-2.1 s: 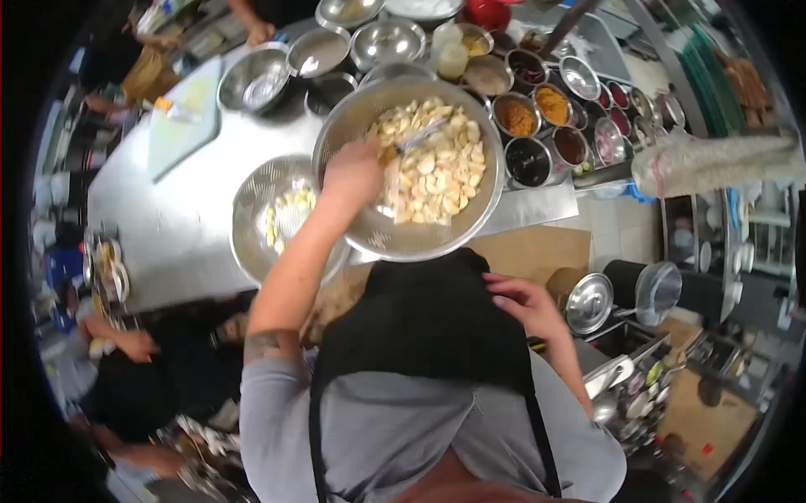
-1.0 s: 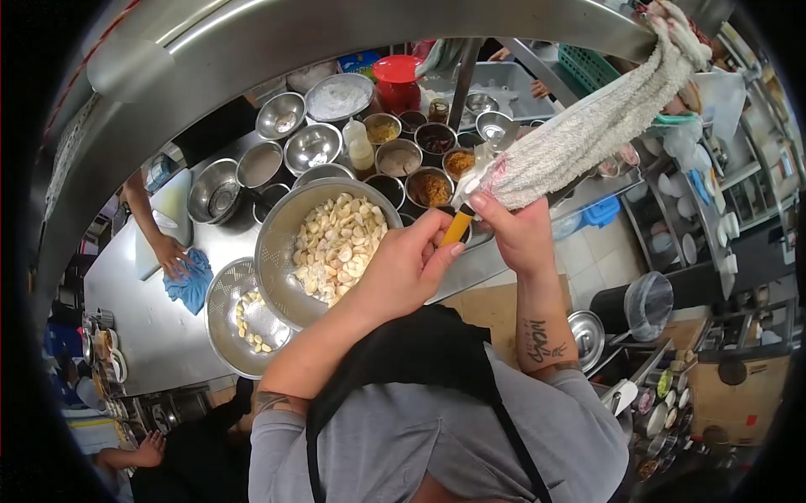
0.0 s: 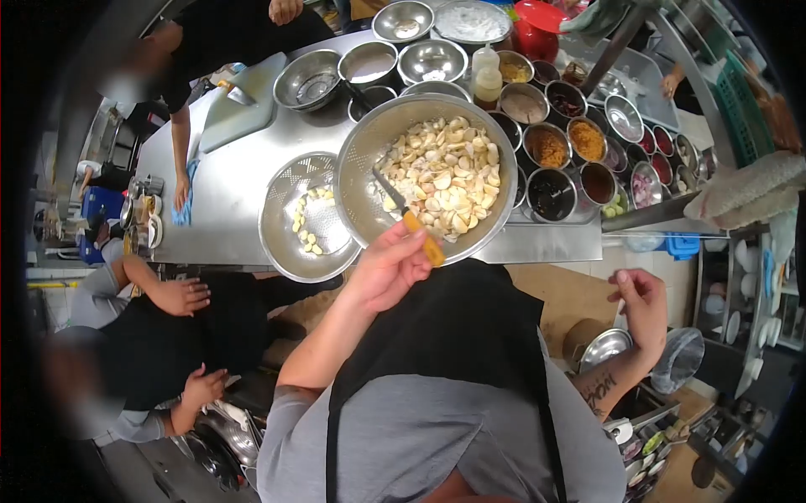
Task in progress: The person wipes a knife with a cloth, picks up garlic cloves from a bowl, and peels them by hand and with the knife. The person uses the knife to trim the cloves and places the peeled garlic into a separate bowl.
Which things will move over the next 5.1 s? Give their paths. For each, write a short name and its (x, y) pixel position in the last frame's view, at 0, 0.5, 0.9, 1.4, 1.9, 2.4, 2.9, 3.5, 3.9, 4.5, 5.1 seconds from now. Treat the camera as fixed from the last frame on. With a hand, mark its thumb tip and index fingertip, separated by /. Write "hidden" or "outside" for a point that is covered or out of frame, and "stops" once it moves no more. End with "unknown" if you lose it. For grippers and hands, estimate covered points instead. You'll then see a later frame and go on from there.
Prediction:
small yellow-handled paring knife: (404, 210) (453, 218) (472, 225) (513, 198) (474, 204) (431, 211) (424, 216) (413, 224) (412, 221) (414, 202) (422, 213)
garlic clove: hidden hidden hidden hidden hidden (432, 202) (425, 209) (412, 217) (413, 218) (413, 214) (413, 209)
left hand: (416, 228)/(425, 229) (466, 229)/(470, 239) (413, 198)/(420, 203) (422, 204)/(428, 193) (417, 201)/(409, 197) (428, 215)/(430, 198) (423, 222)/(427, 211) (415, 233)/(415, 224) (415, 233)/(416, 222) (416, 223)/(412, 215) (412, 218)/(420, 203)
right hand: (619, 268)/(617, 268) (494, 250)/(490, 202) (509, 257)/(502, 209) (518, 227)/(513, 203) (494, 213)/(490, 194) (446, 222)/(443, 196) (439, 228)/(428, 202) (428, 232)/(416, 213) (423, 232)/(419, 222) (425, 216)/(419, 216) (426, 217)/(420, 217)

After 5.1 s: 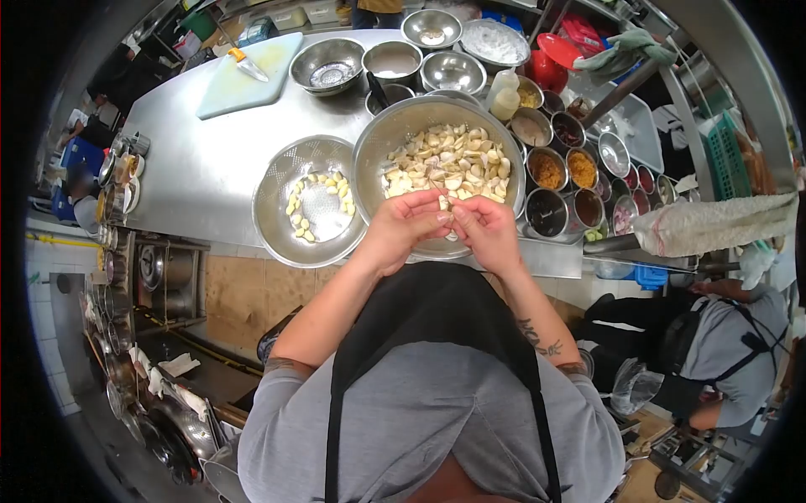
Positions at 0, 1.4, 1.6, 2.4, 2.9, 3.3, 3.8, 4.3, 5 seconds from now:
left hand: (443, 210)/(448, 198) (441, 207)/(443, 195) (444, 211)/(446, 201) (441, 211)/(445, 197) (444, 212)/(447, 195) (448, 211)/(442, 184) (441, 206)/(447, 198) (433, 198)/(444, 200) (436, 194)/(446, 194)
right hand: (454, 211)/(448, 211) (460, 224)/(458, 192) (460, 223)/(456, 197) (465, 219)/(455, 202) (462, 225)/(454, 198) (468, 214)/(455, 209) (467, 211)/(453, 212) (465, 206)/(458, 189) (461, 212)/(450, 201)

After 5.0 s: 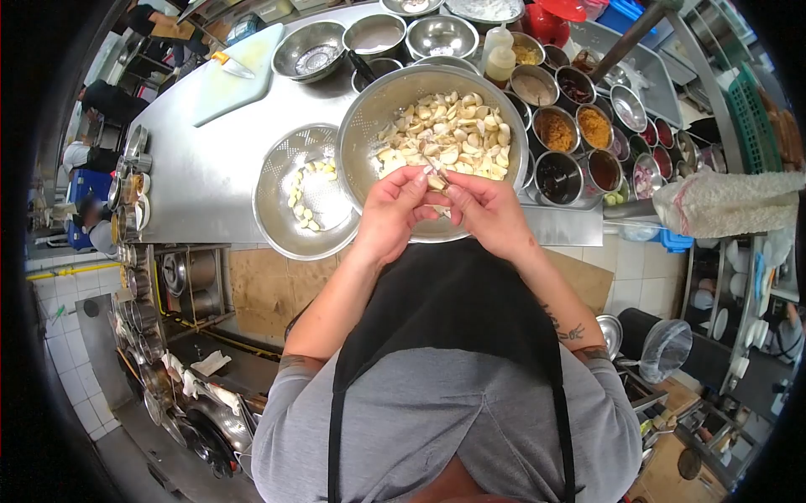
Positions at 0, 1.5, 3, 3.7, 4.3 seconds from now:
small yellow-handled paring knife: (445, 181) (482, 179) (475, 162) (489, 167) (464, 163)
garlic clove: (436, 181) (447, 194) (308, 188) hidden hidden
left hand: (420, 177)/(433, 174) (442, 206)/(446, 191) (311, 198)/(311, 185) (405, 154)/(407, 147) (417, 149)/(428, 144)
right hand: (451, 193)/(440, 181) (456, 200)/(461, 176) (465, 186)/(478, 152) (487, 179)/(484, 159) (475, 185)/(470, 165)

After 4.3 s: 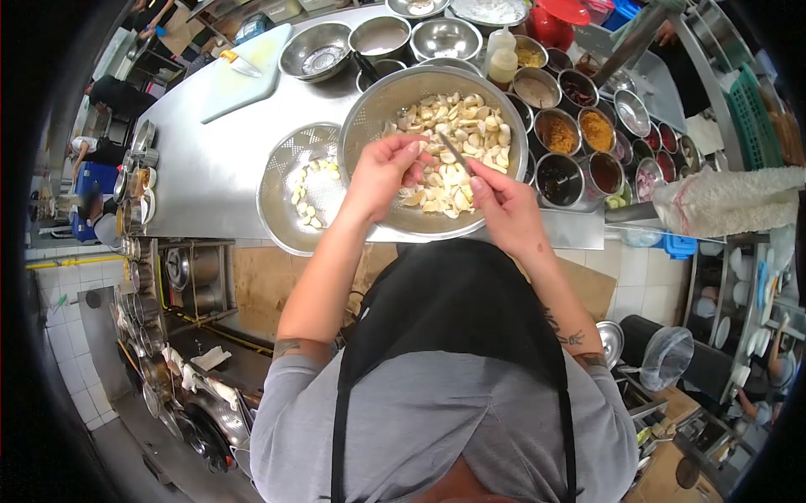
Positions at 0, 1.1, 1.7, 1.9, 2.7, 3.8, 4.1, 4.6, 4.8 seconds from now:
small yellow-handled paring knife: (462, 161) (442, 184) (452, 177) (450, 177) (451, 166) (502, 204) (391, 195) (376, 189) (360, 186)
large steel colander of unpeeled garlic: (433, 151) (433, 151) (433, 151) (433, 151) (433, 151) (409, 149) (302, 154) (302, 177) (280, 172)
steel colander with a few peeled cloves: (315, 189) (315, 189) (315, 189) (315, 189) (315, 189) (308, 188) (266, 196) (245, 200) (250, 197)
garlic clove: (422, 147) (447, 189) (447, 185) (445, 187) (332, 206) hidden hidden hidden hidden
left hand: (416, 147)/(428, 142) (443, 189)/(444, 194) (437, 187)/(443, 182) (435, 190)/(444, 179) (332, 188)/(339, 180) (272, 231)/(275, 235) (230, 232)/(230, 230) (204, 221)/(201, 214) (207, 215)/(205, 208)
right hand: (473, 183)/(469, 164) (453, 204)/(449, 187) (462, 187)/(456, 189) (460, 184)/(453, 188) (456, 170)/(457, 159) (473, 200)/(485, 201) (369, 193)/(373, 191) (351, 205)/(359, 197) (350, 193)/(369, 173)

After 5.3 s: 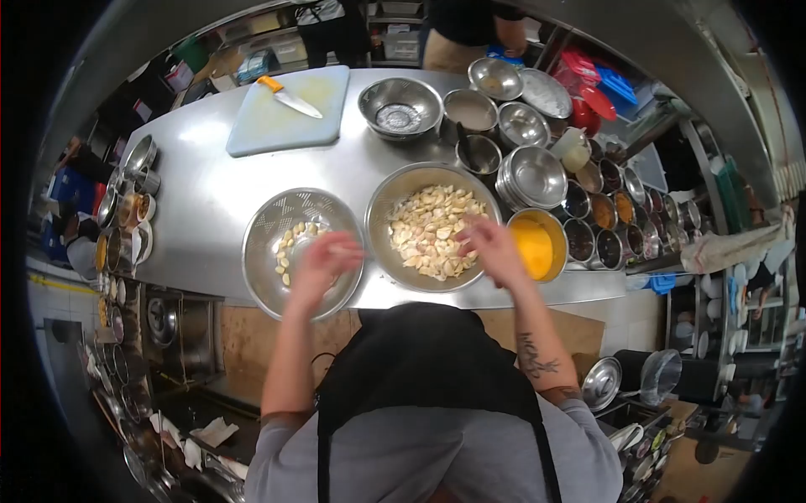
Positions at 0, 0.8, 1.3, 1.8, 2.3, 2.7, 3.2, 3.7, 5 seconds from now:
small yellow-handled paring knife: (481, 261) (446, 269) (437, 282) (440, 278) (437, 286) (436, 281) (439, 273) (457, 269) (429, 275)
garlic clove: hidden (434, 262) (433, 271) (433, 270) (433, 272) (434, 271) (430, 268) (421, 271) (428, 281)
left hand: (348, 253)/(350, 236) (426, 264)/(434, 251) (426, 276)/(429, 265) (431, 279)/(431, 270) (430, 280)/(430, 272) (432, 279)/(429, 278) (425, 275)/(427, 266) (418, 274)/(425, 262) (425, 282)/(426, 273)
right hand: (469, 231)/(462, 220) (454, 280)/(448, 256) (451, 301)/(444, 266) (454, 294)/(443, 269) (448, 306)/(438, 273) (447, 302)/(438, 273) (451, 290)/(438, 270) (459, 277)/(448, 261) (440, 292)/(431, 268)

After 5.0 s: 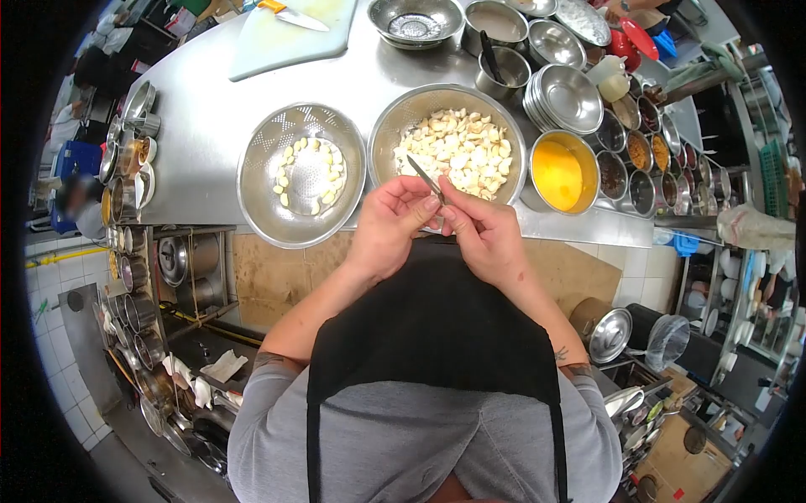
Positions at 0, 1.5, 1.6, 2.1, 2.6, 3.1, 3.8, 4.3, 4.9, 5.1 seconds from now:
small yellow-handled paring knife: (436, 190) (442, 178) (442, 178) (451, 181) (458, 182) (450, 194) (456, 187) (450, 190) (462, 183) (462, 175)
garlic clove: (436, 197) (447, 183) (445, 182) (446, 187) (439, 195) (445, 194) (441, 195) (439, 193) (437, 187) (437, 184)
left hand: (431, 199)/(433, 188) (443, 192)/(441, 185) (445, 191)/(442, 183) (448, 195)/(448, 184) (430, 199)/(440, 184) (437, 201)/(441, 192) (434, 199)/(440, 184) (433, 196)/(441, 188) (434, 188)/(440, 181) (434, 188)/(439, 180)
right hand: (448, 211)/(440, 182) (454, 203)/(450, 181) (455, 203)/(450, 182) (462, 201)/(452, 180) (467, 203)/(457, 179) (457, 210)/(450, 188) (470, 197)/(451, 191) (463, 201)/(447, 192) (470, 195)/(464, 185) (470, 195)/(466, 176)

